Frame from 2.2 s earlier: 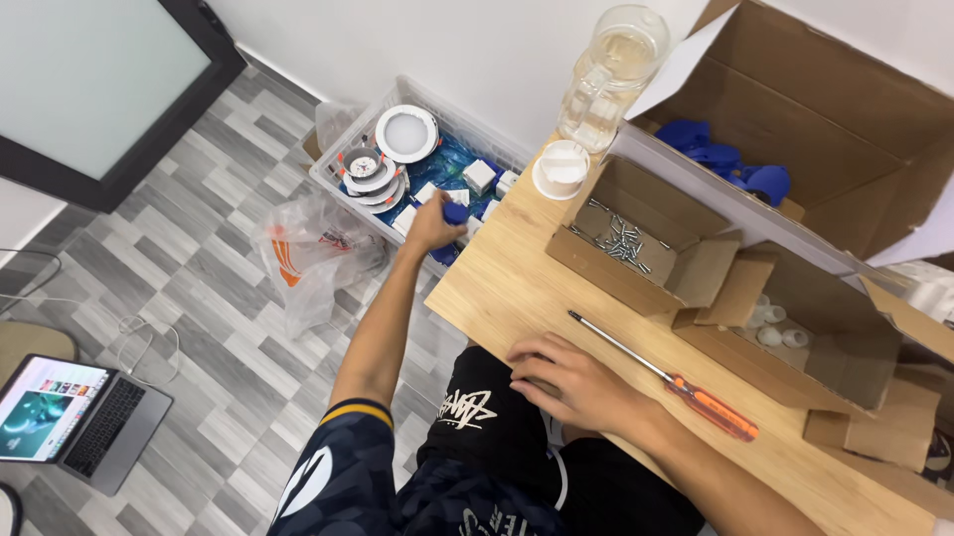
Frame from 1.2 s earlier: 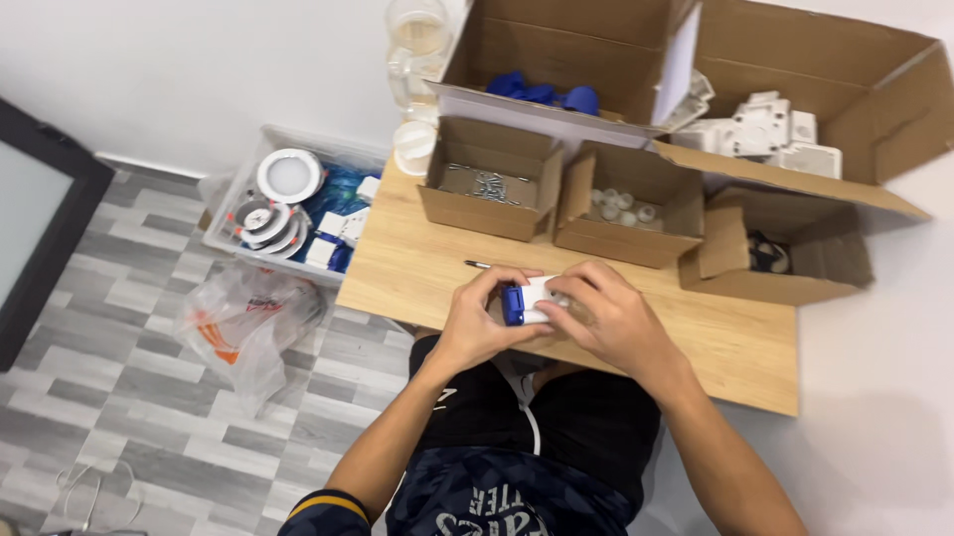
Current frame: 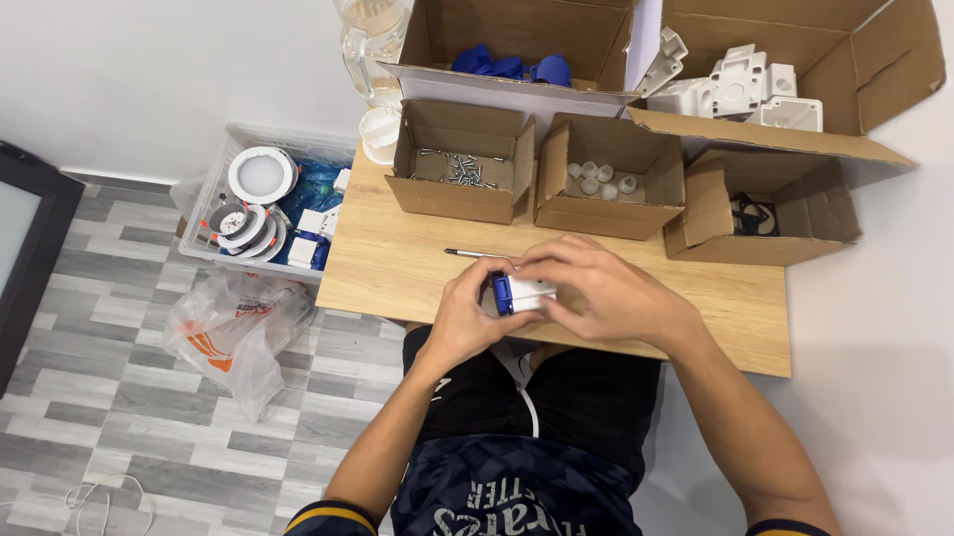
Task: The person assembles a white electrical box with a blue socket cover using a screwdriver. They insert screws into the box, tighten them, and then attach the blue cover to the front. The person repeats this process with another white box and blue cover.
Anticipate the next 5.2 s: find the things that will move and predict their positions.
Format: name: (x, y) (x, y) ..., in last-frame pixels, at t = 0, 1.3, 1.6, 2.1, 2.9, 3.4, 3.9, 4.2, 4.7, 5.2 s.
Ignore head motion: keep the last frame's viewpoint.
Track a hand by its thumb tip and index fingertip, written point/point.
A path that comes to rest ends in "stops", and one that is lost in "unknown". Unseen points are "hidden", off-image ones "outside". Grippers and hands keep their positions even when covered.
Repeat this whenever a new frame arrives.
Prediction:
orange-handled screwdriver: (474, 253) (474, 253) (474, 253) (474, 253) (562, 266) (639, 286) (678, 328) (668, 325) (660, 327) (655, 324)
left hand: (537, 320)/(514, 275) (540, 319)/(516, 278) (537, 319)/(514, 275) (539, 319)/(514, 279) (550, 337)/(526, 272) (542, 329)/(542, 281) (553, 307)/(526, 254) (551, 306)/(525, 254) (550, 309)/(525, 254) (543, 310)/(523, 257)
right hand: (544, 303)/(518, 281) (541, 294)/(529, 289) (548, 303)/(518, 287) (568, 265)/(548, 251) (591, 289)/(591, 255) (671, 308)/(679, 288) (735, 345)/(736, 341) (721, 341)/(722, 337) (714, 339)/(710, 339) (691, 351)/(703, 335)

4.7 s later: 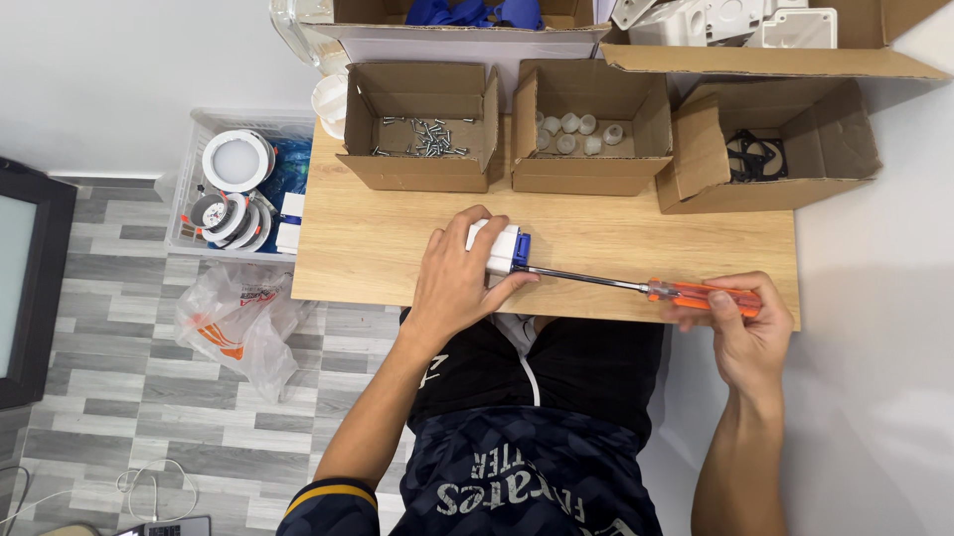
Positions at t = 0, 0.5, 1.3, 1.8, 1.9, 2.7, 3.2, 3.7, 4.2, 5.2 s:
right hand: (716, 291)/(713, 291) (692, 306)/(705, 288) (693, 293)/(698, 282) (709, 275)/(689, 273) (700, 280)/(692, 276) (699, 285)/(674, 289) (678, 312)/(702, 277) (686, 312)/(697, 296) (695, 306)/(691, 285) (698, 295)/(698, 262)

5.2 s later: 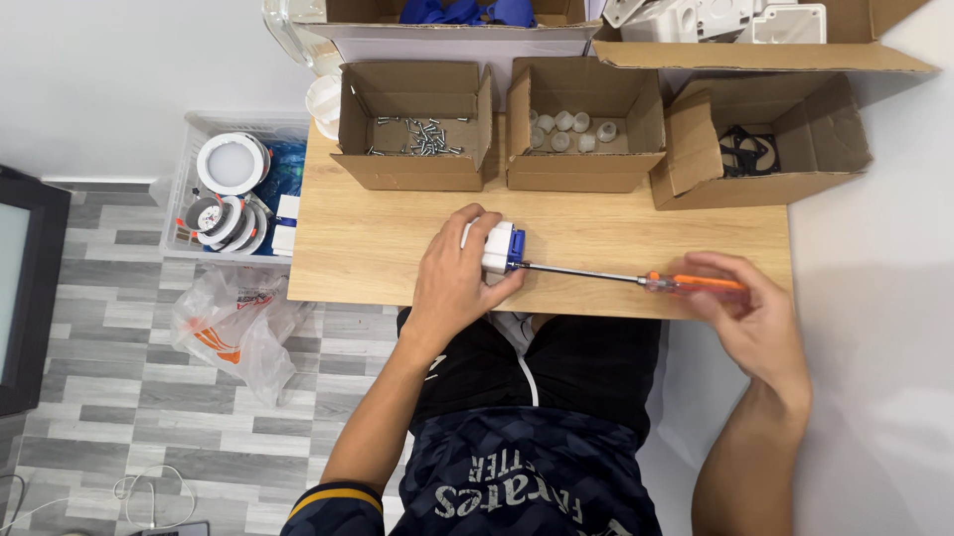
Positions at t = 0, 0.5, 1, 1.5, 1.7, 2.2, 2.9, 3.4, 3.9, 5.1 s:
white electrical box with blue socket cover: (495, 246) (494, 246) (496, 246) (495, 250) (495, 252) (495, 252) (495, 245) (515, 258) stops
orange-handled screwdriver: (642, 280) (648, 277) (662, 285) (677, 273) (698, 255) (680, 252) (675, 253) (671, 273) (665, 275) (657, 275)
small metal screw: (519, 265) (520, 265) (524, 259) (540, 252) hidden hidden hidden hidden hidden hidden
left hand: (521, 270)/(495, 218) (523, 266)/(493, 217) (533, 268)/(496, 215) (542, 265)/(542, 249) (503, 212)/(495, 216) (436, 108)/(441, 104) (504, 273)/(516, 223) (542, 287)/(538, 233) (542, 285)/(541, 238) (544, 281)/(538, 242)
right hand: (695, 290)/(694, 258) (684, 315)/(699, 273) (704, 315)/(719, 313) (724, 304)/(742, 295) (738, 290)/(764, 279) (723, 289)/(743, 275) (753, 259)/(760, 253) (743, 274)/(750, 270) (734, 274)/(740, 273) (694, 302)/(711, 265)

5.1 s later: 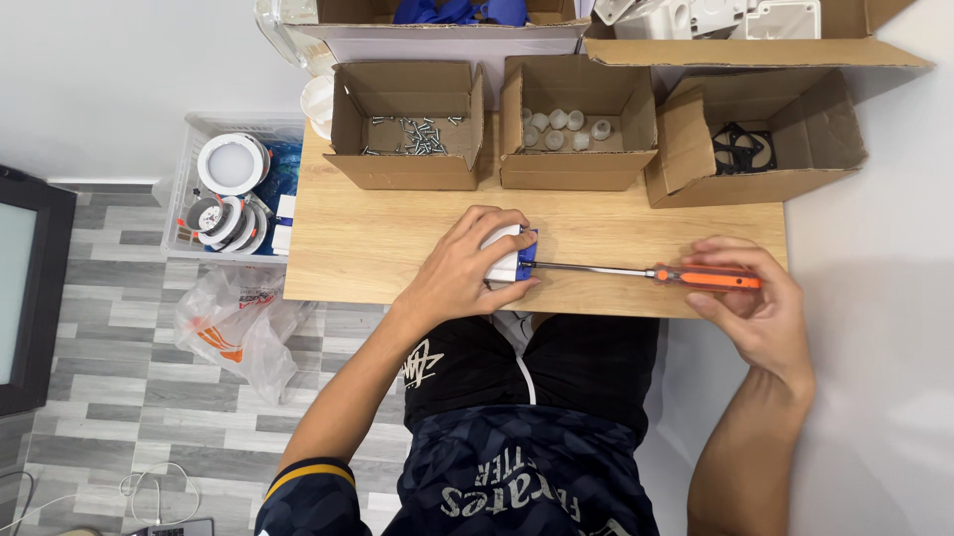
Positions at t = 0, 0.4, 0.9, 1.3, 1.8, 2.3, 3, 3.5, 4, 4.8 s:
right hand: (689, 300)/(705, 262) (700, 284)/(701, 270) (708, 270)/(694, 267) (695, 296)/(708, 276) (708, 275)/(686, 279) (683, 305)/(702, 253) (718, 270)/(713, 250) (701, 292)/(732, 261) (707, 286)/(719, 270) (696, 285)/(710, 253)

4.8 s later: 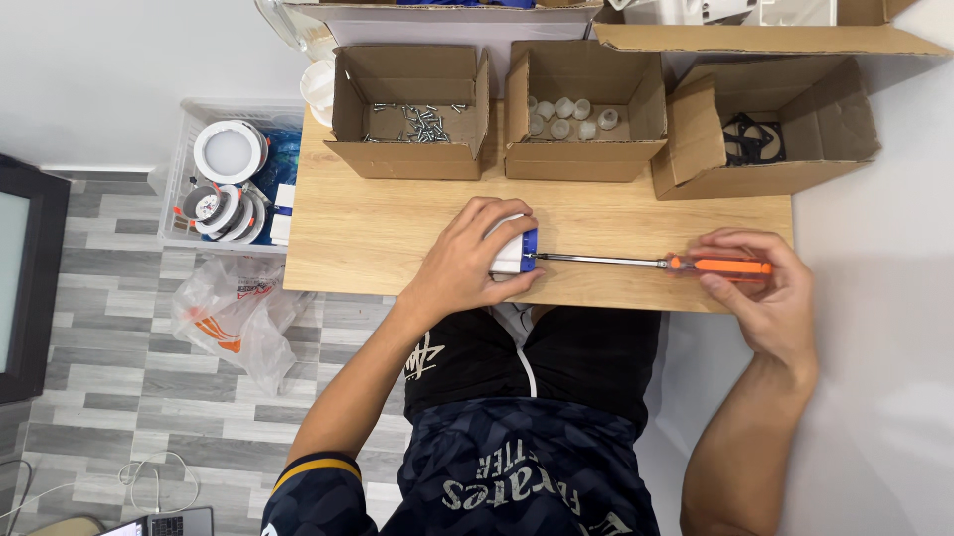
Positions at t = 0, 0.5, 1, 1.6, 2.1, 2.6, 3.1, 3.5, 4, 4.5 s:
orange-handled screwdriver: (660, 264) (672, 264) (678, 240) (671, 229) (692, 224) (689, 245) (685, 244) (678, 256) (670, 264) (671, 268)
small metal screw: (531, 255) (534, 263) (537, 230) (535, 217) hidden hidden hidden hidden hidden hidden
left hand: (542, 268)/(534, 225) (544, 269)/(534, 227) (529, 244)/(537, 227) (526, 207)/(529, 212) (414, 94)/(410, 72) (528, 281)/(532, 213) (547, 272)/(532, 222) (547, 269)/(537, 239) stops
right hand: (704, 278)/(720, 245) (738, 276)/(754, 264) (746, 253)/(763, 244) (743, 238)/(747, 230) (768, 228)/(768, 227) (780, 221)/(763, 228) (775, 220)/(759, 229) (771, 238)/(757, 246) (760, 246)/(753, 257) (759, 250)/(755, 265)

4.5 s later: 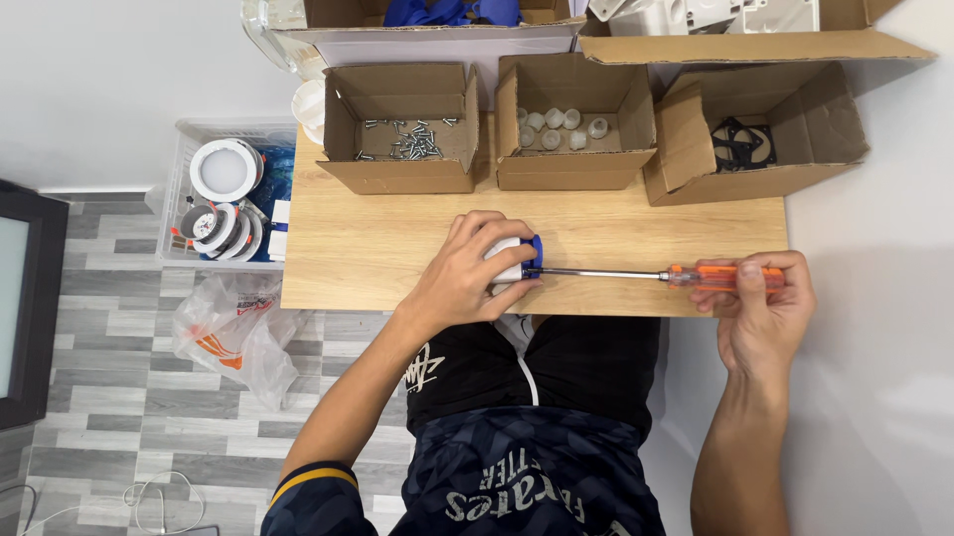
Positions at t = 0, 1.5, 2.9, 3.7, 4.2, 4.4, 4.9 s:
left hand: (540, 278)/(533, 255) (522, 280)/(531, 262) stops
right hand: (749, 256)/(746, 270) (724, 275)/(697, 281) (723, 270)/(699, 264) (725, 265)/(699, 288) (694, 309)/(714, 253) (716, 274)/(699, 284) (707, 291)/(704, 261)

